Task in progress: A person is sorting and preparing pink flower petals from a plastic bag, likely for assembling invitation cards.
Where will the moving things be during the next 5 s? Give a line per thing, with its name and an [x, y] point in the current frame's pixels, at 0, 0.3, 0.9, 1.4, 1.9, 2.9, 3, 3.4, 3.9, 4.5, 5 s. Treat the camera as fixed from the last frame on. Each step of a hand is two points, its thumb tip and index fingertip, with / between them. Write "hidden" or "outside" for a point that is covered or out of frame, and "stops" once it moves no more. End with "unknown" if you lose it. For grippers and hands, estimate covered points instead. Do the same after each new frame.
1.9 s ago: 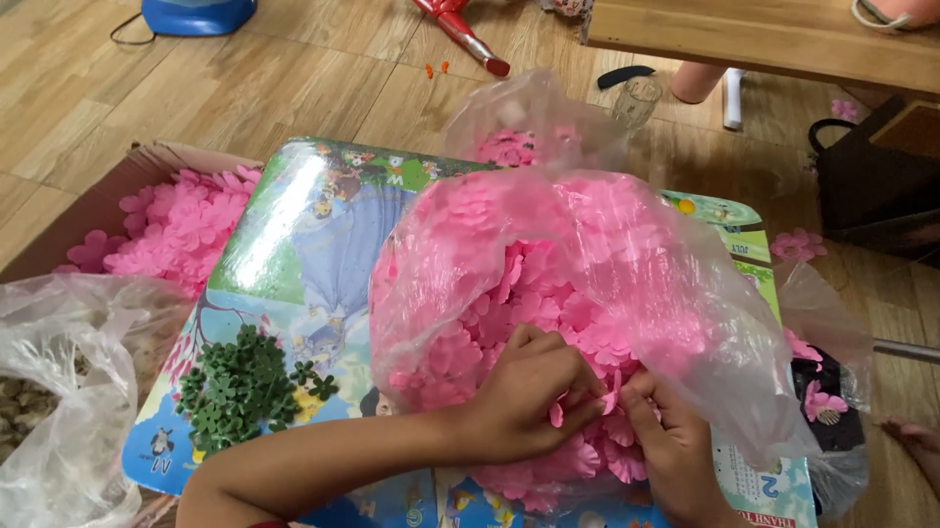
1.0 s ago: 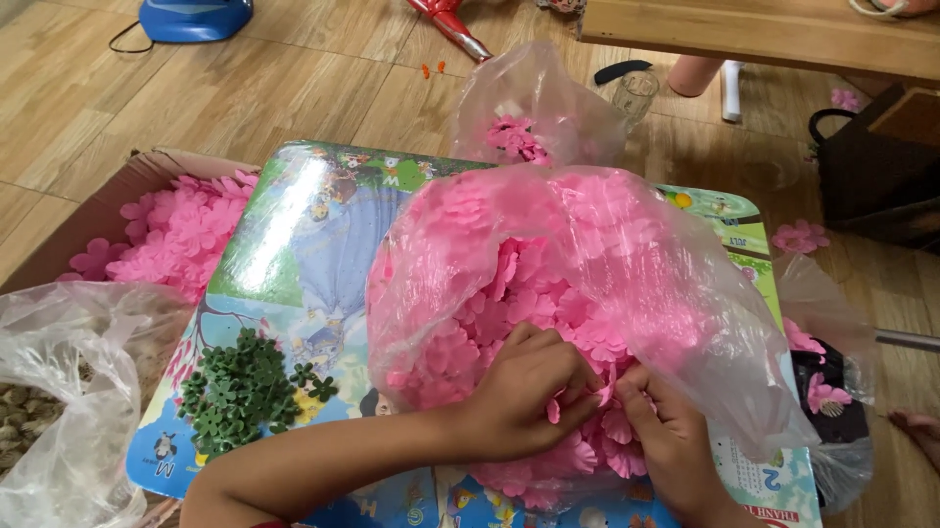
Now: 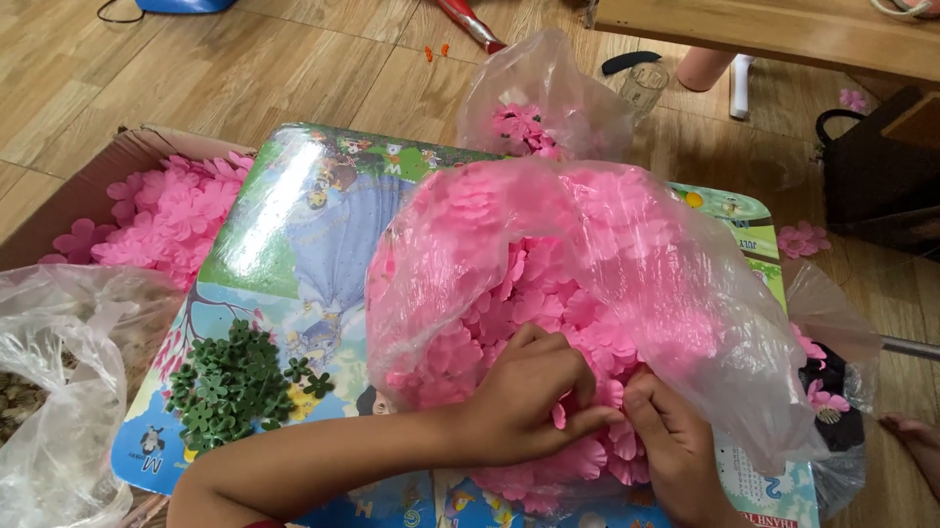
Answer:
small stack of pink fabric petals: [602, 402] [607, 392] [560, 361] [570, 367] [603, 392] [587, 387] [582, 382] [587, 385] [611, 392] [604, 400] [597, 413]
left hand: [607, 419]/[581, 406] [600, 400]/[577, 399] [573, 365]/[550, 367] [574, 381]/[580, 354] [594, 402]/[592, 392] [584, 395]/[592, 378] [581, 391]/[588, 368] [593, 380]/[581, 370] [598, 397]/[595, 391] [613, 420]/[577, 410] [605, 479]/[566, 424]
right hand: [635, 399]/[621, 419] [646, 390]/[619, 417] [643, 387]/[624, 403] [630, 395]/[647, 371] [619, 431]/[626, 386] [595, 420]/[605, 415] [609, 417]/[613, 412] [648, 402]/[630, 387] [633, 407]/[626, 394] [614, 417]/[607, 403] [631, 450]/[602, 401]

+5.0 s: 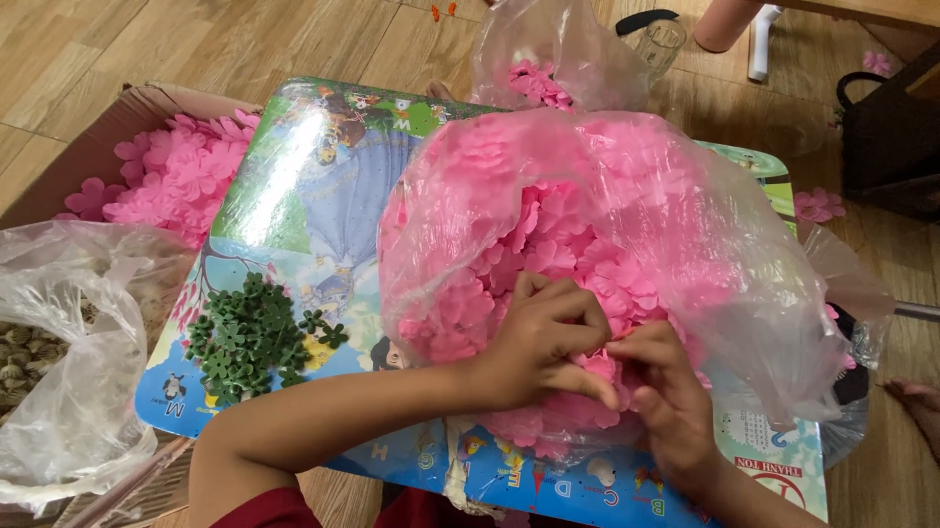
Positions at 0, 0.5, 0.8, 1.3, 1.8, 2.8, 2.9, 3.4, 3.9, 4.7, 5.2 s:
small stack of pink fabric petals: [605, 356] [639, 345] [665, 336] [643, 358] [640, 361] [565, 298] [564, 302] [592, 322] [601, 329] [611, 345] [625, 352]
left hand: [612, 414]/[574, 366] [628, 369]/[586, 375] [605, 323]/[598, 317] [620, 363]/[623, 334] [627, 389]/[641, 339] [563, 312]/[573, 277] [564, 313]/[577, 283] [598, 340]/[600, 308] [605, 349]/[607, 316] [603, 355]/[610, 345] [621, 361]/[593, 361]
right hand: [638, 392]/[610, 347] [647, 369]/[627, 360] [665, 352]/[645, 337] [636, 377]/[611, 384] [644, 364]/[616, 382] [665, 348]/[648, 338] [666, 348]/[645, 331] [654, 352]/[630, 354] [661, 353]/[672, 329] [626, 393]/[642, 330] [621, 381]/[619, 366]

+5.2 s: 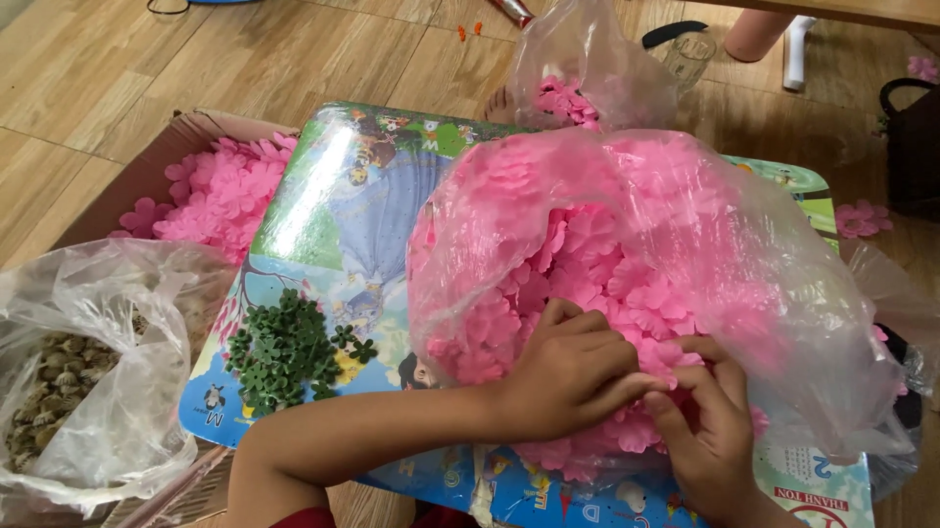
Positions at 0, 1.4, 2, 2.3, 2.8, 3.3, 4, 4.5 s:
small stack of pink fabric petals: [655, 370] [638, 361] [641, 351] [645, 349] [646, 359] [645, 369] [595, 345] [639, 349]
left hand: [652, 380]/[623, 380] [643, 376]/[642, 363] [640, 367]/[639, 354] [640, 364]/[645, 347] [632, 358]/[644, 346] [649, 378]/[605, 377] [589, 350]/[608, 342] [641, 361]/[643, 351]
right hand: [651, 399]/[649, 383] [660, 407]/[670, 342] [653, 404]/[661, 349] [652, 404]/[659, 346] [660, 403]/[670, 351] [648, 391]/[647, 376] [676, 372]/[696, 354] [655, 394]/[686, 333]

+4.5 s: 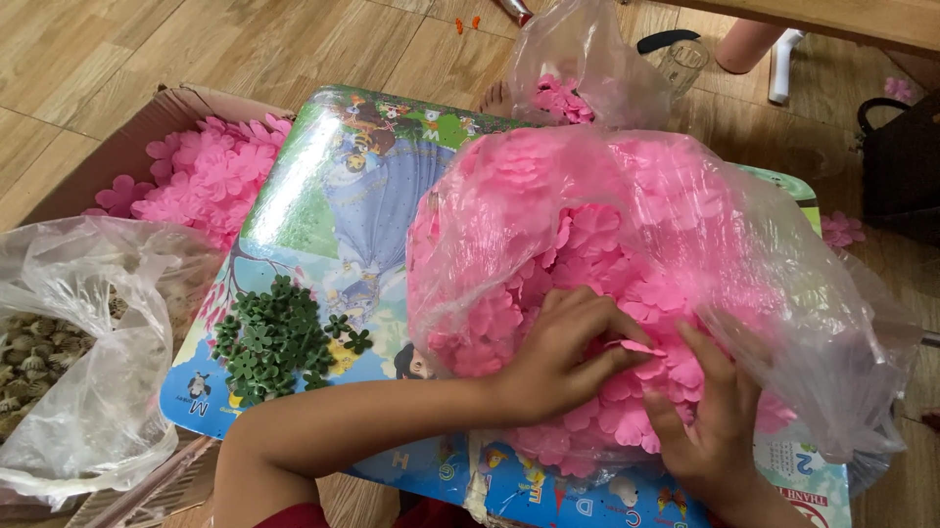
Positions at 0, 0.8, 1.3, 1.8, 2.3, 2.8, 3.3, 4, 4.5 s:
small stack of pink fabric petals: [637, 348] [655, 364] [659, 363] [649, 363] [648, 366] [652, 373] [655, 373] [631, 349] [642, 357]
left hand: [640, 359]/[641, 349] [657, 383]/[640, 358] [646, 368]/[654, 353] [640, 368]/[641, 357] [648, 367]/[628, 370] [661, 404]/[635, 374] [658, 391]/[647, 374] [642, 361]/[631, 353] [644, 364]/[610, 375]
right hand: [649, 393]/[683, 333] [647, 386]/[672, 367] [656, 383]/[679, 365] [643, 387]/[667, 361] [642, 387]/[649, 361] [670, 377]/[671, 377] [686, 369]/[689, 372] [734, 361]/[729, 347] [679, 369]/[695, 350]

